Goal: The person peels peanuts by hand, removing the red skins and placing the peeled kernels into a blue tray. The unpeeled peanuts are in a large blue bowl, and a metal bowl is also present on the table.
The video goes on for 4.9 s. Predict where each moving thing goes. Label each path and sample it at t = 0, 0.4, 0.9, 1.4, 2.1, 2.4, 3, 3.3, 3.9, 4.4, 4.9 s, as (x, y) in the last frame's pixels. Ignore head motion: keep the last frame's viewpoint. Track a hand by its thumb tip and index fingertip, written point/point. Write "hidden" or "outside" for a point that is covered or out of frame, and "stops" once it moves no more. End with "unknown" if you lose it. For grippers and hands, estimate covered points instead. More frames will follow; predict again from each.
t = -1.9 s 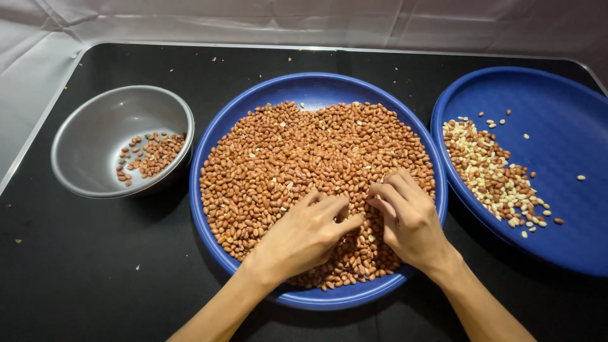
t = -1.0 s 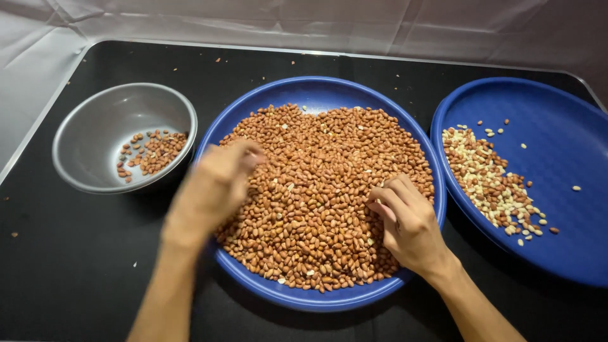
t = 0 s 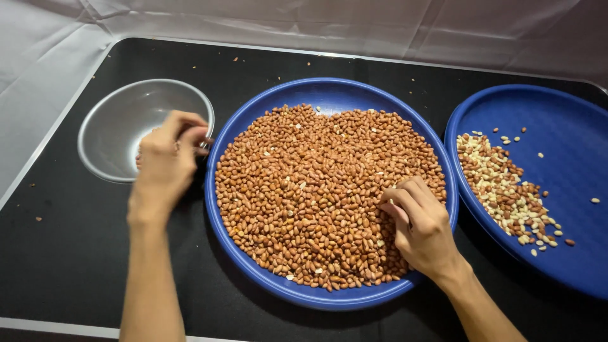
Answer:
left hand: (204, 127)/(209, 131) (291, 172)/(304, 166) (331, 194)/(342, 190) (326, 196)/(333, 181) (333, 208)/(345, 194) (321, 197)/(336, 194) (339, 207)/(350, 199) (338, 213)/(346, 202) (345, 215)/(355, 205) (334, 219)/(355, 205) (356, 223)/(357, 216)
right hand: (384, 199)/(380, 203) (386, 198)/(383, 205) (396, 193)/(396, 201) (505, 163)/(510, 158) (401, 190)/(391, 185) (400, 191)/(397, 188) (407, 185)/(401, 187) (401, 189)/(401, 192) (403, 187)/(401, 190) (395, 196)/(395, 191) (365, 222)/(365, 210)

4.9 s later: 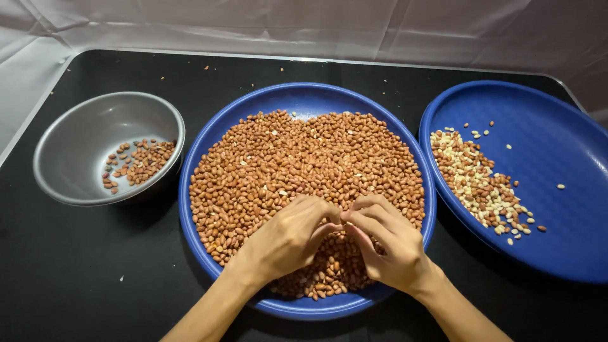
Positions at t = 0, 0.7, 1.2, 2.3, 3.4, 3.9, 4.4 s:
handful of red-skinned peanuts: hidden hidden hidden hidden (333, 183) (317, 173) hidden
left hand: (337, 228)/(337, 221) (342, 238)/(343, 220) (337, 231)/(340, 220) (305, 208)/(319, 202) (313, 199)/(330, 158) (294, 157)/(303, 133) (265, 145)/(273, 137)
right hand: (346, 227)/(344, 215) (345, 233)/(344, 225) (449, 165)/(448, 164) (395, 185)/(385, 174) (322, 220)/(315, 172) (340, 170)/(311, 165) (325, 186)/(306, 157)

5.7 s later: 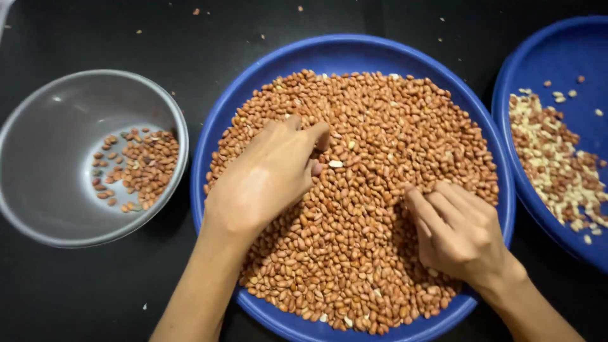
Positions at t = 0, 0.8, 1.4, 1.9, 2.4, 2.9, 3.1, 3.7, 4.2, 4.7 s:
left hand: (309, 164)/(318, 157) (306, 165)/(303, 180) (351, 185)/(359, 159) (370, 193)/(385, 169) (337, 166)/(342, 167) (333, 177)/(339, 188) (325, 179)/(336, 195) (320, 178)/(321, 178) (326, 175)/(329, 160) (316, 169)/(320, 167)
right hand: (411, 198)/(407, 192) (420, 203)/(417, 200) (414, 192)/(403, 177) (414, 198)/(406, 192) (395, 235)/(394, 235) (424, 206)/(410, 209) (519, 173)/(490, 157) (453, 150)/(442, 130) (358, 157)/(350, 152) (360, 165)/(350, 157)

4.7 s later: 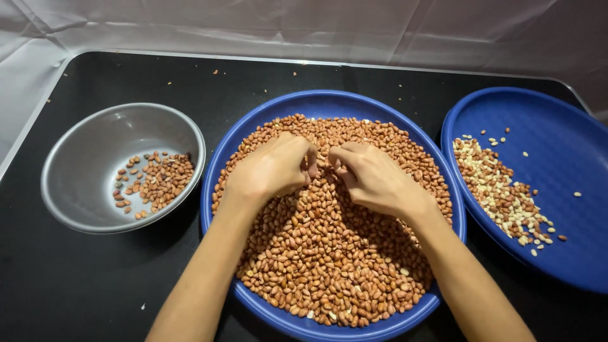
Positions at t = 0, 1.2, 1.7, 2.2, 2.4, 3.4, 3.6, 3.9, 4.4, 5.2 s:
left hand: (306, 179)/(309, 179) (303, 153)/(298, 172) (291, 156)/(300, 163) (336, 146)/(342, 147) (343, 150)/(350, 150) (274, 152)/(288, 158) (270, 147)/(267, 146) (280, 163)/(278, 165) (290, 162)/(308, 172) (264, 153)/(290, 164)
right hand: (341, 177)/(333, 172) (436, 134)/(436, 140) (454, 146)/(449, 144) (356, 164)/(363, 156) (357, 157)/(356, 149) (447, 130)/(443, 124) (409, 148)/(403, 140) (397, 169)/(370, 154) (382, 189)/(330, 170) (276, 308)/(246, 282)

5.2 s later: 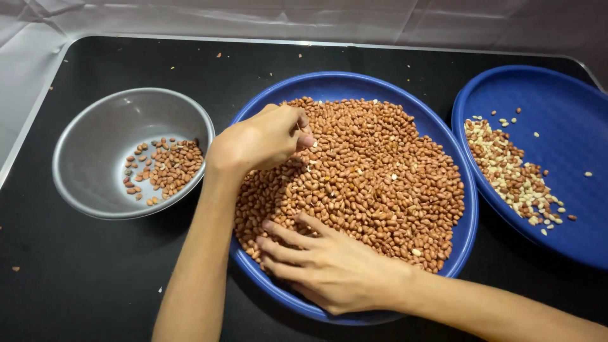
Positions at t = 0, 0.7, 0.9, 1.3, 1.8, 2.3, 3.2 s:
left hand: (276, 135)/(302, 147) (300, 136)/(303, 141) (295, 136)/(296, 141) (297, 141)/(302, 153) (303, 142)/(298, 149) (305, 147)/(297, 147) (307, 135)/(326, 122)
right hand: (293, 288)/(262, 264) (335, 180)/(323, 170) (350, 217)/(308, 179) (344, 283)/(323, 272) (335, 180)/(338, 168) (369, 128)/(350, 133) (360, 134)/(349, 125)

